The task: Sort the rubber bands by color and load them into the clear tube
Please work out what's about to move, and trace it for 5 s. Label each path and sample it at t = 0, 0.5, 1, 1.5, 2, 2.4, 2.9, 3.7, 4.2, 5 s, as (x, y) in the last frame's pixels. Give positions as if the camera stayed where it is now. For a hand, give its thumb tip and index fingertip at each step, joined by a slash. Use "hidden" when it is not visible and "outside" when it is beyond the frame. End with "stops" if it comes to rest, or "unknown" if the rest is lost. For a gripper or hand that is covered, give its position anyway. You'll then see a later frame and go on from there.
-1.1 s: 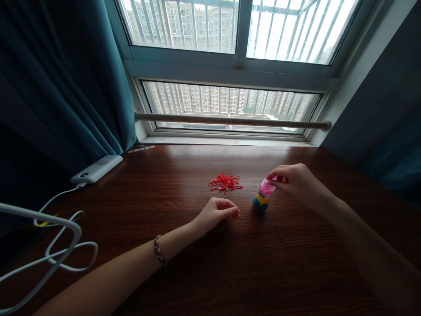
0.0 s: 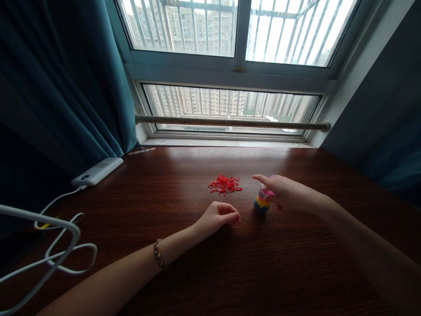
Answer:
clear plastic tube: (264, 199) (279, 193) (282, 192) stops
pile of red rubber bands: (225, 185) (225, 185) (225, 185) (225, 185) (216, 187) (219, 198) (222, 206) (223, 206) (224, 209) (227, 214)
left hand: (241, 215)/(241, 220) (239, 213)/(239, 218) (235, 206)/(235, 211) (216, 186)/(213, 176) (212, 182)/(218, 182) (220, 189)/(223, 181) (209, 179)/(217, 183) (211, 180)/(217, 186) (214, 192)/(221, 200) (213, 198)/(218, 206)
right hand: (267, 196)/(253, 178) (283, 190)/(270, 175) (288, 189)/(276, 173) (239, 191)/(234, 185) (219, 184)/(215, 185) (219, 206)/(215, 209) (218, 179)/(214, 180) (230, 192)/(226, 189) (232, 195)/(227, 192) (234, 195)/(230, 203)

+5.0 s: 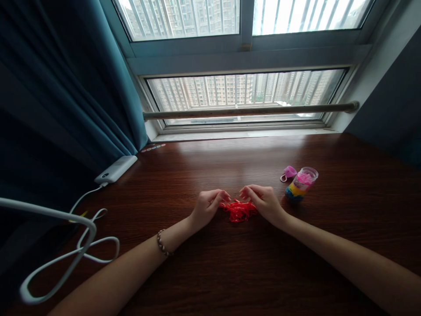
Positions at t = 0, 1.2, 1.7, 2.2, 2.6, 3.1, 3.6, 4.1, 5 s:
left hand: (224, 193)/(229, 200) (234, 210)/(234, 200) (232, 201)/(232, 202) (230, 202)/(232, 199) (231, 204)/(233, 196) (232, 203)/(232, 196) (234, 207)/(236, 201) (234, 208)/(237, 206) (232, 200)/(236, 197)
right hand: (246, 190)/(242, 198) (244, 214)/(241, 206) (248, 196)/(245, 196) (243, 201)/(243, 201) (244, 196)/(239, 199) (242, 201)/(240, 202) (240, 207)/(236, 210) (240, 208)/(239, 208) (242, 204)/(236, 203)

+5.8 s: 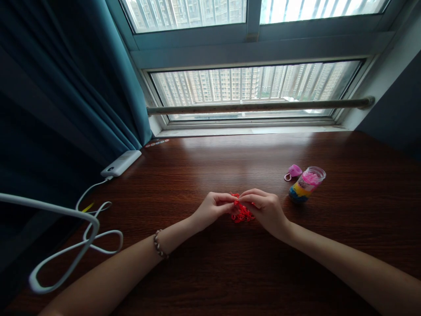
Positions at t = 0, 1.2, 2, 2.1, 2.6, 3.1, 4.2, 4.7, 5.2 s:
small bunch of red rubber bands: (237, 200) (249, 190) (235, 196) (234, 196) (233, 199) (245, 183) (234, 193) (232, 195) (237, 190)
left hand: (239, 206)/(242, 204) (230, 201)/(237, 192) (232, 201)/(236, 200) (232, 201)/(235, 199) (230, 204)/(235, 201) (231, 203)/(242, 200) (233, 198)/(234, 193) (233, 198)/(231, 195) (229, 192)/(229, 192)
right hand: (244, 203)/(238, 204) (251, 189)/(249, 191) (239, 195)/(234, 196) (238, 196)/(233, 197) (234, 201)/(231, 199) (248, 186)/(247, 183) (239, 194)/(237, 192) (235, 199)/(232, 195) (242, 191)/(239, 188)

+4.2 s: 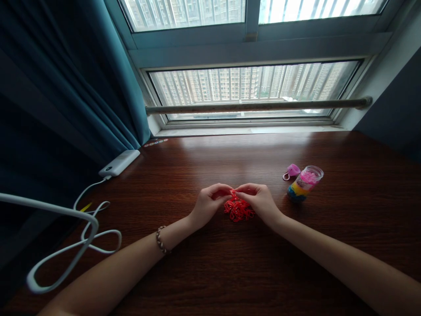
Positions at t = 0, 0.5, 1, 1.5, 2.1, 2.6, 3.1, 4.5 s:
small bunch of red rubber bands: (233, 192) (230, 194) (236, 189) (233, 190) (230, 195) (232, 196) (233, 197) (314, 170)
right hand: (237, 193)/(235, 191) (233, 198)/(230, 194) (240, 190)/(238, 187) (239, 192)/(236, 189) (236, 199)/(228, 197) (239, 198)/(233, 199) (237, 199)/(233, 197) (321, 167)/(313, 168)

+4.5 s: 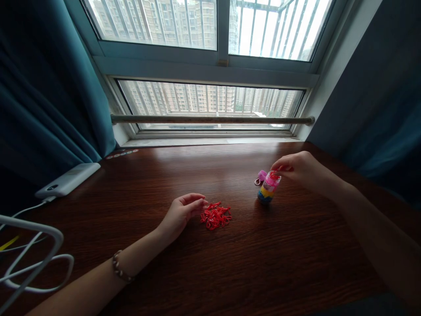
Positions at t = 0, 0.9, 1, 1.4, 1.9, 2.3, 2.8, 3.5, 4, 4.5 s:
small bunch of red rubber bands: (274, 175) (267, 182) stops
small bunch of red rubber bands: hidden hidden hidden hidden hidden hidden hidden (205, 206) (208, 207) (213, 198)
left hand: (203, 201)/(204, 198) (203, 202)/(204, 200) (203, 202)/(204, 200) (204, 205)/(205, 203) (203, 206)/(206, 204) (201, 215)/(207, 208) (204, 219)/(204, 219) (204, 208)/(203, 206) (208, 208)/(208, 207) (203, 205)/(205, 203)
right hand: (277, 172)/(272, 173) (270, 182)/(261, 175) (266, 183)/(261, 180) (270, 185)/(259, 177) (276, 182)/(266, 171) (277, 182)/(267, 175) (251, 197)/(242, 195) (209, 210)/(205, 204) (212, 207)/(210, 208) (216, 198)/(216, 197)

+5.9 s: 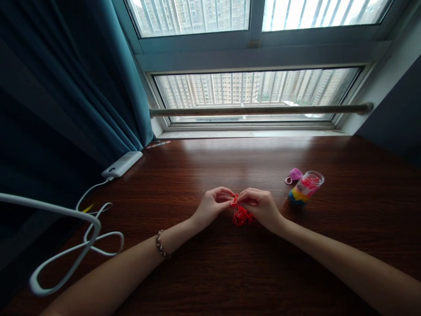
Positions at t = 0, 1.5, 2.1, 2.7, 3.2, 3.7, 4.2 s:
small bunch of red rubber bands: (236, 201) (238, 200) (239, 196) (235, 204) (236, 203) (236, 205) (271, 183)
left hand: (236, 203)/(236, 197) (238, 205)/(242, 200) (235, 199)/(237, 195) (237, 202)/(239, 201) (237, 202)/(241, 202) (236, 205)/(239, 205) (237, 202)/(238, 199)
right hand: (239, 204)/(237, 204) (241, 202)/(241, 201) (243, 196)/(244, 195) (240, 205)/(236, 206) (243, 204)/(235, 206) (239, 205)/(237, 203) (281, 189)/(276, 194)

